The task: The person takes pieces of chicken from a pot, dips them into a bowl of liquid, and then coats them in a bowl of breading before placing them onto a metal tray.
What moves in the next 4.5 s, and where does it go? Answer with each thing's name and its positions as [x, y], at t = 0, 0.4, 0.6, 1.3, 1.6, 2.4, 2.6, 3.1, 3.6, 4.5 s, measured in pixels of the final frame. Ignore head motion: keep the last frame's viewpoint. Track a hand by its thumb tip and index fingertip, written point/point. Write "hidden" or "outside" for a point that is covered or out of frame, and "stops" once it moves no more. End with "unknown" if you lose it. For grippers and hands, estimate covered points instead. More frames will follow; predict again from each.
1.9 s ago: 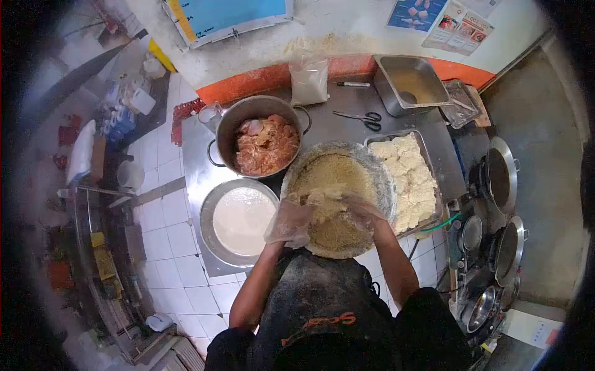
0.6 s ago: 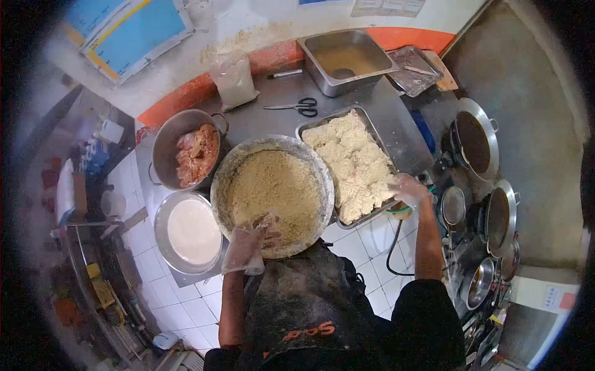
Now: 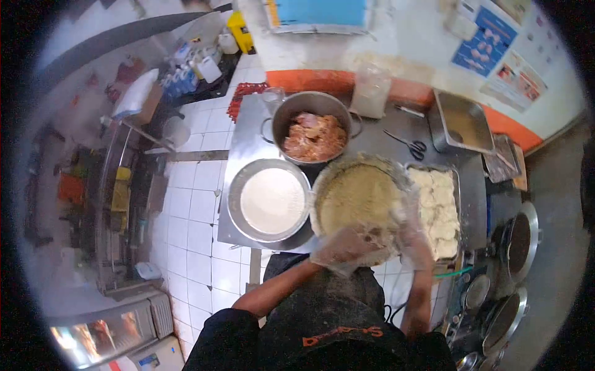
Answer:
small chicken piece: hidden hidden hidden hidden [313, 130] [306, 152] [279, 142] [276, 180] [276, 203] [275, 192]
left hand: [375, 240]/[382, 231] [364, 238]/[375, 226] [371, 242]/[381, 227] [270, 210]/[285, 199] [256, 185]/[269, 174] [250, 182]/[263, 176] [258, 179]/[270, 175] [263, 182]/[266, 171] [265, 202]/[263, 199] [263, 196]/[265, 185]
right hand: [402, 228]/[407, 214] [393, 207]/[380, 200] [394, 217]/[402, 206] [309, 127]/[310, 122] [326, 129]/[323, 124] [302, 160]/[310, 159] [265, 147]/[283, 142] [317, 182]/[310, 185] [287, 197]/[290, 194] [282, 189]/[294, 188]

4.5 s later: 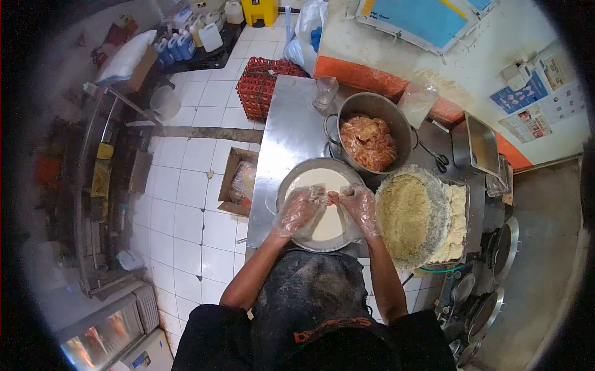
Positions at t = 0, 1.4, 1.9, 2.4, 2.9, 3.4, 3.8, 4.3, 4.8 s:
left hand: [321, 202]/[321, 189] [319, 189]/[316, 171] [305, 197]/[303, 173] [300, 188]/[297, 170] [299, 193]/[294, 169] [294, 186]/[292, 168] [297, 189]/[294, 173] stops
right hand: [336, 194]/[347, 194] [344, 188]/[345, 182] [333, 192]/[349, 189] [346, 179]/[353, 176] [334, 199]/[338, 195] [342, 198]/[346, 188] [328, 198]/[328, 189] [340, 192]/[345, 186] [336, 198]/[341, 182]

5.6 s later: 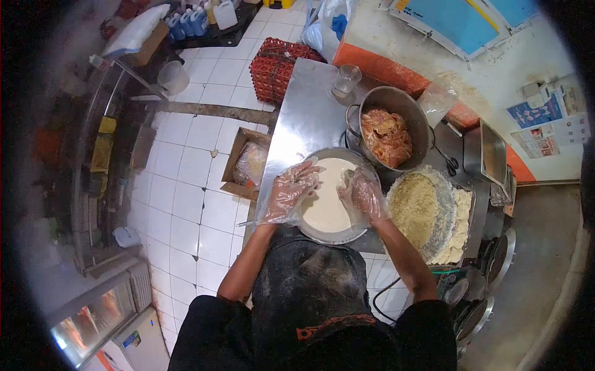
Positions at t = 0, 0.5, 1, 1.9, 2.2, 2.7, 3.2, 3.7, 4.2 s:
small chicken piece: [344, 184] [345, 180] [347, 177] [351, 180] [349, 182] [332, 200] [346, 191] [353, 195] [353, 198]
left hand: [311, 179]/[310, 161] [316, 188]/[316, 162] [315, 183]/[312, 161] [315, 192]/[316, 164] [313, 185]/[314, 167] [309, 179]/[305, 164] [315, 181]/[311, 164] [314, 191]/[312, 171] [307, 191]/[301, 168]
right hand: [348, 183]/[351, 171] [354, 177]/[355, 168] [355, 172]/[353, 167] [363, 185]/[371, 170] [355, 184]/[364, 174] [339, 200]/[345, 195] [357, 195]/[363, 184] [362, 197]/[372, 189] [358, 202]/[367, 191]

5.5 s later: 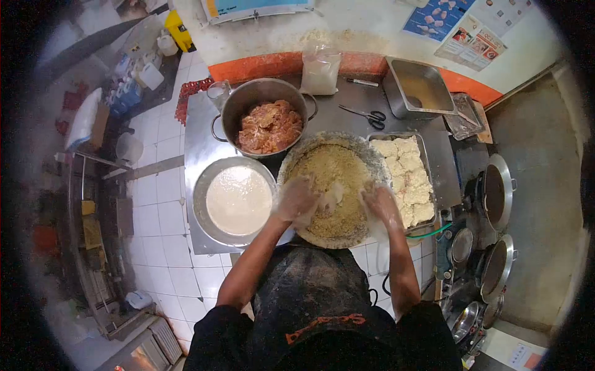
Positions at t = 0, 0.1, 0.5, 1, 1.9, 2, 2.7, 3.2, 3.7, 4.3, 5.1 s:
left hand: [318, 190]/[314, 179] [322, 182]/[313, 175] [317, 184]/[320, 178] [305, 195]/[311, 181] [292, 183]/[295, 168] [301, 185]/[304, 172] [321, 201]/[322, 191] [312, 194]/[313, 183] [323, 218]/[329, 208] [305, 197]/[304, 190] [322, 177]/[313, 173]
right hand: [362, 192]/[365, 181] [358, 183]/[361, 173] [359, 193]/[358, 184] [358, 193]/[358, 179] [329, 174]/[333, 162] [331, 174]/[333, 162] [353, 194]/[346, 190] [348, 201]/[351, 177] [341, 212]/[345, 201] [333, 161]/[337, 149] [331, 165]/[339, 159]

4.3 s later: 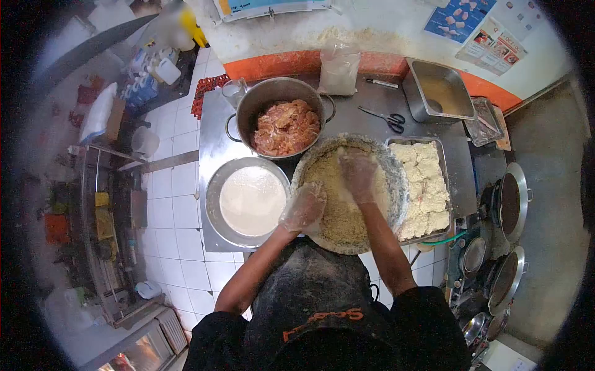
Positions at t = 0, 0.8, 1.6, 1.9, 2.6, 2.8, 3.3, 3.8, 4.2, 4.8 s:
small chicken piece: hidden hidden hidden hidden hidden hidden hidden hidden [344, 201] [342, 188]
left hand: [320, 200]/[320, 192] [338, 181]/[329, 176] [341, 182]/[343, 166] [350, 203]/[344, 186] [335, 206]/[332, 204] [329, 200]/[327, 197] [315, 194]/[314, 196] [341, 190]/[337, 183] [345, 194]/[341, 186] [321, 183]/[321, 176]
right hand: [350, 164]/[355, 152] [348, 167]/[357, 161] [387, 183]/[379, 171] [384, 193]/[383, 184] [366, 214]/[364, 202] [359, 195]/[358, 186] [331, 170]/[337, 159] [369, 181]/[376, 172] [399, 181]/[388, 173] [360, 197]/[367, 181]

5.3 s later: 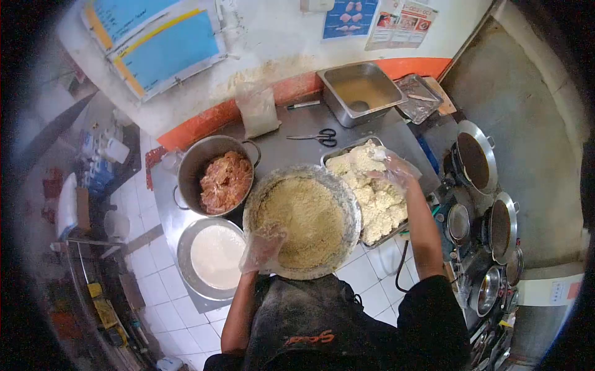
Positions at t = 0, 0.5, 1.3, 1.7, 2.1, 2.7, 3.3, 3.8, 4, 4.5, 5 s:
long raw chicken piece: hidden hidden hidden hidden hidden hidden [220, 177] [195, 238] [206, 246] [215, 253] [222, 250]
left hand: [281, 239]/[284, 232] [278, 237]/[280, 232] [322, 251]/[322, 242] [320, 247]/[319, 238] [314, 253]/[313, 239] [255, 278]/[262, 252] [197, 252]/[197, 236] [198, 247]/[204, 236] [202, 257]/[204, 246] [206, 260]/[211, 253] [205, 261]/[205, 254]
right hand: [377, 165]/[376, 151] [361, 153]/[359, 149] [320, 231]/[324, 216] [324, 228]/[331, 219] [333, 220]/[332, 208] [228, 177]/[224, 170] [215, 168]/[220, 163] [205, 239]/[203, 230] [215, 230]/[214, 222] [221, 246]/[225, 241] [240, 244]/[242, 239]

